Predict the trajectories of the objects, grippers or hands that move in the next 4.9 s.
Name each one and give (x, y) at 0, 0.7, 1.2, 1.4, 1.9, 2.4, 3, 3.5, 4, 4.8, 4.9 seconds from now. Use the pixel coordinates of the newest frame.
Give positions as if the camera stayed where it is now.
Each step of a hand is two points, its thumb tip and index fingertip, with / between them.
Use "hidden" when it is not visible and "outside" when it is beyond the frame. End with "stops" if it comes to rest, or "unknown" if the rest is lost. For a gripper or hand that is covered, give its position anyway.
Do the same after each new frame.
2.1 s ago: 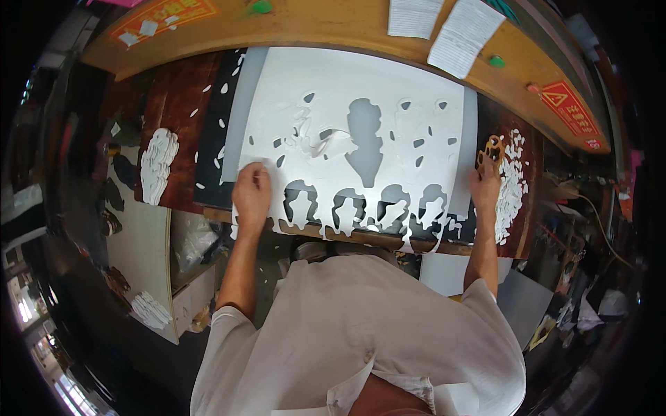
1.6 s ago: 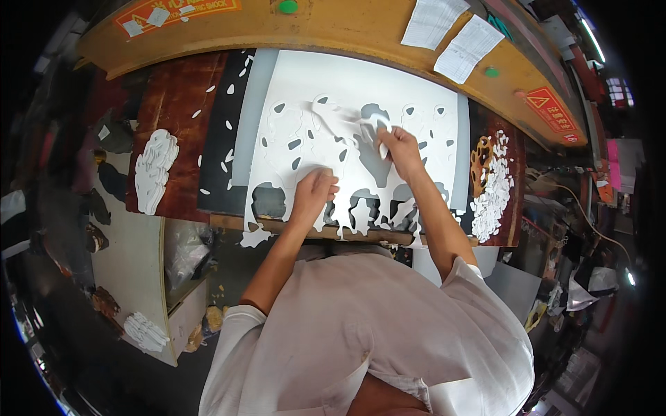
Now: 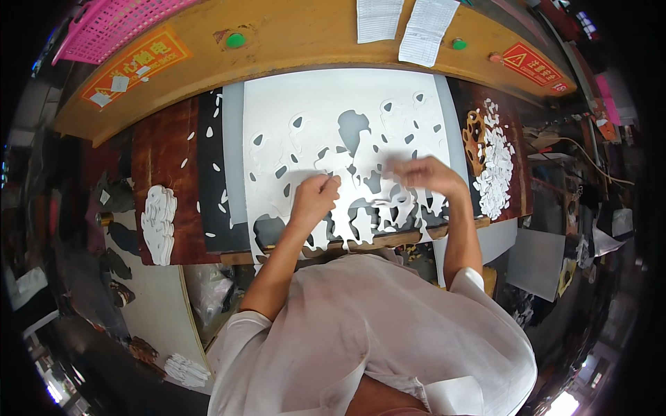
large white die-cut sheet: (343, 154) (340, 158) (339, 157) (339, 157) (334, 156) (337, 147) (339, 146) (333, 145) stops
white perforated cutout piece: (349, 172) (342, 182) (333, 198) (326, 200) (326, 135) (249, 149) (266, 165) (267, 172) (277, 179) (170, 212) (185, 211)
left hand: (336, 181)/(338, 185) (346, 193)/(355, 193) (317, 213)/(326, 217) (313, 215)/(319, 222) (289, 246)/(290, 246) (278, 218)/(288, 220) (268, 217)/(273, 222) (279, 200)/(272, 189) (272, 196)/(282, 188) (186, 218)/(144, 230) (195, 222)/(150, 226)
right hand: (397, 181)/(391, 168) (355, 190)/(349, 181) (337, 184)/(326, 173) (334, 192)/(305, 176) (325, 100)/(320, 107) (266, 179)/(251, 174) (283, 203)/(273, 191) (281, 188)/(271, 165) (295, 210)/(274, 191) (154, 223)/(160, 222) (164, 226)/(171, 226)

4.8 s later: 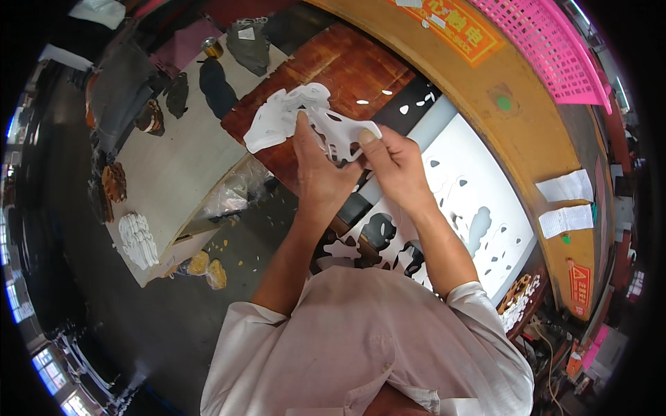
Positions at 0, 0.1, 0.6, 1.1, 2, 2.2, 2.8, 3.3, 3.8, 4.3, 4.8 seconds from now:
large white die-cut sheet: (458, 213) (458, 213) (458, 213) (458, 213) (455, 224) (452, 223) (453, 223) (450, 225) (450, 225) (457, 228) (457, 228)
white perforated cutout piece: (338, 130) (346, 144) (356, 99) (294, 111) stops
bunch of white perforated cutouts: hidden hidden hidden hidden (410, 187) (414, 187) (414, 192) (420, 189) (415, 199) (425, 152) (418, 170)
left hand: (359, 157)/(305, 115) (354, 166)/(317, 120) (327, 195)/(309, 172) (359, 227)/(359, 221) (416, 162)/(409, 168) (417, 164)/(407, 170) (401, 196)/(398, 197) (402, 193)/(400, 194) (402, 189)/(397, 196) (421, 148)/(441, 153) (423, 180)/(422, 185)
right hand: (357, 136)/(349, 137) (355, 146)/(348, 151) (374, 80)/(369, 89) (330, 187)/(327, 173) (413, 178)/(417, 163) (412, 196)/(415, 191) (404, 217)/(408, 205) (402, 212)/(407, 208) (419, 229)/(426, 209) (445, 213)/(446, 201) (439, 194)/(442, 194)

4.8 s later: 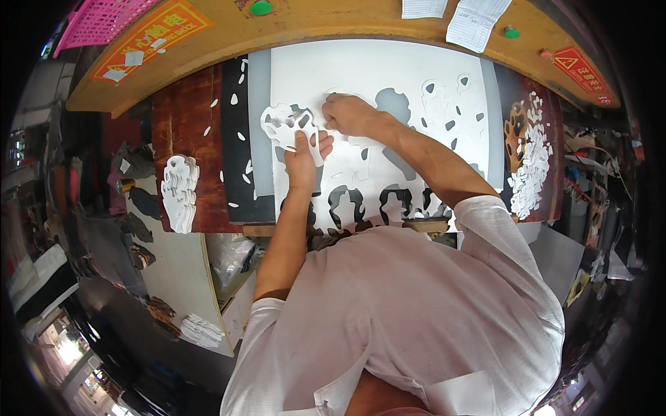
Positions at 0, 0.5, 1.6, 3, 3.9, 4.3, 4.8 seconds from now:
bunch of white perforated cutouts: (291, 127) (300, 138) (306, 137) (300, 143) (316, 140) (305, 136) (320, 152)
left hand: (299, 131)/(313, 130) (322, 163)/(332, 160) (318, 156)/(328, 155) (312, 157)/(318, 152) (320, 152)/(330, 149) (323, 153)/(321, 149) (323, 171)/(347, 168)
right hand: (331, 123)/(335, 119) (364, 177)/(358, 181) (354, 164)/(341, 151) (353, 88)/(352, 92) (354, 176)/(357, 170) (422, 80)/(422, 96) (344, 184)/(347, 191)

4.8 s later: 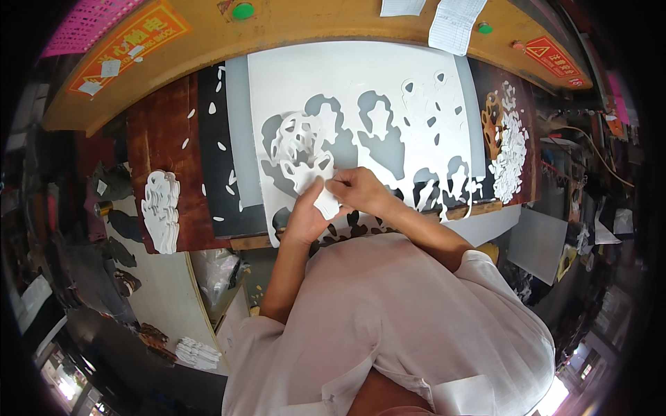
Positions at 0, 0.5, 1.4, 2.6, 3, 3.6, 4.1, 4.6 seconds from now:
large white die-cut sheet: (362, 135) (362, 135) (362, 135) (362, 135) (372, 129) (383, 132) stops
bunch of white perforated cutouts: (305, 156) (272, 165) (358, 158) (345, 151) (409, 145) (399, 145) (395, 143) (394, 135)
left hand: (310, 175)/(332, 170) (258, 173)/(286, 156) (383, 153)/(381, 139) (374, 145)/(373, 140) (425, 141)/(428, 135) (407, 148)/(414, 154) (401, 144)/(411, 146) (416, 135)/(414, 129)
right hand: (332, 186)/(335, 193) (412, 162)/(406, 152) (415, 147)/(406, 142) (417, 138)/(418, 138) (451, 131)/(446, 124) (429, 97)/(424, 91) (476, 181)/(476, 182) (455, 132)/(455, 121)

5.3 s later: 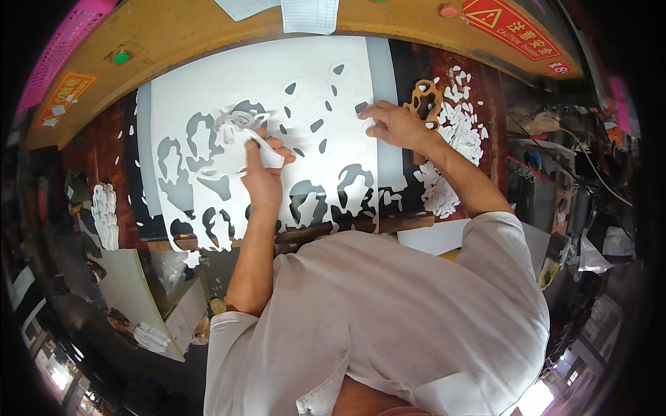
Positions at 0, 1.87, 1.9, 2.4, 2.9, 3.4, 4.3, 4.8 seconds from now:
bunch of white perforated cutouts: (241, 146) (281, 123) (282, 125) (302, 98) (312, 107) (309, 97) (315, 100) (301, 108)
left hand: (249, 144)/(268, 133) (306, 137)/(319, 135) (307, 138)/(320, 135) (332, 133)/(331, 123) (329, 135)/(327, 125) (339, 135)/(320, 126) (327, 129)/(325, 133) (318, 135)/(322, 139)
right hand: (372, 132)/(369, 122) (352, 126)/(357, 122) (352, 127)/(354, 122) (353, 133)/(351, 122) (344, 133)/(343, 127) (347, 133)/(343, 124) (362, 128)/(362, 112) (343, 130)/(343, 129)

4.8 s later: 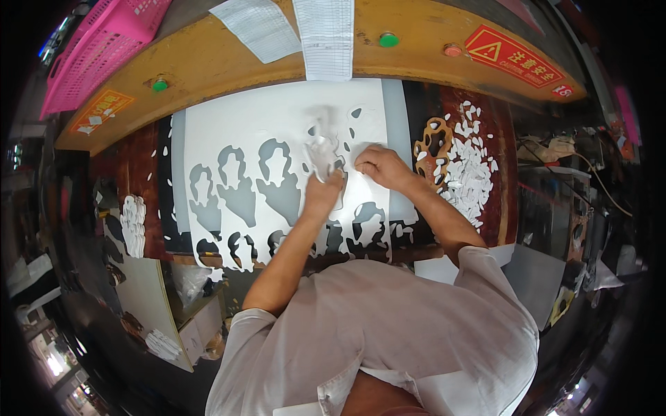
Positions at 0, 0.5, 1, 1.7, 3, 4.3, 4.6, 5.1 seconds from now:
large white die-cut sheet: (286, 172) (272, 169) (278, 170) (287, 173) (286, 175) stops
bunch of white perforated cutouts: (323, 146) (325, 142) (336, 140) (324, 140) stops
left hand: (338, 171)/(341, 175) (356, 166)/(350, 162) (354, 163)/(353, 158) (350, 161)/(344, 154) (351, 155)/(351, 158) (351, 158)/(347, 155) stops
right hand: (360, 167)/(360, 165) (364, 167)/(361, 163) (355, 149)/(355, 148) (362, 156)/(362, 156) (365, 166)/(362, 166) (368, 186)/(368, 196) (370, 198)/(378, 202) (388, 182)/(390, 186)

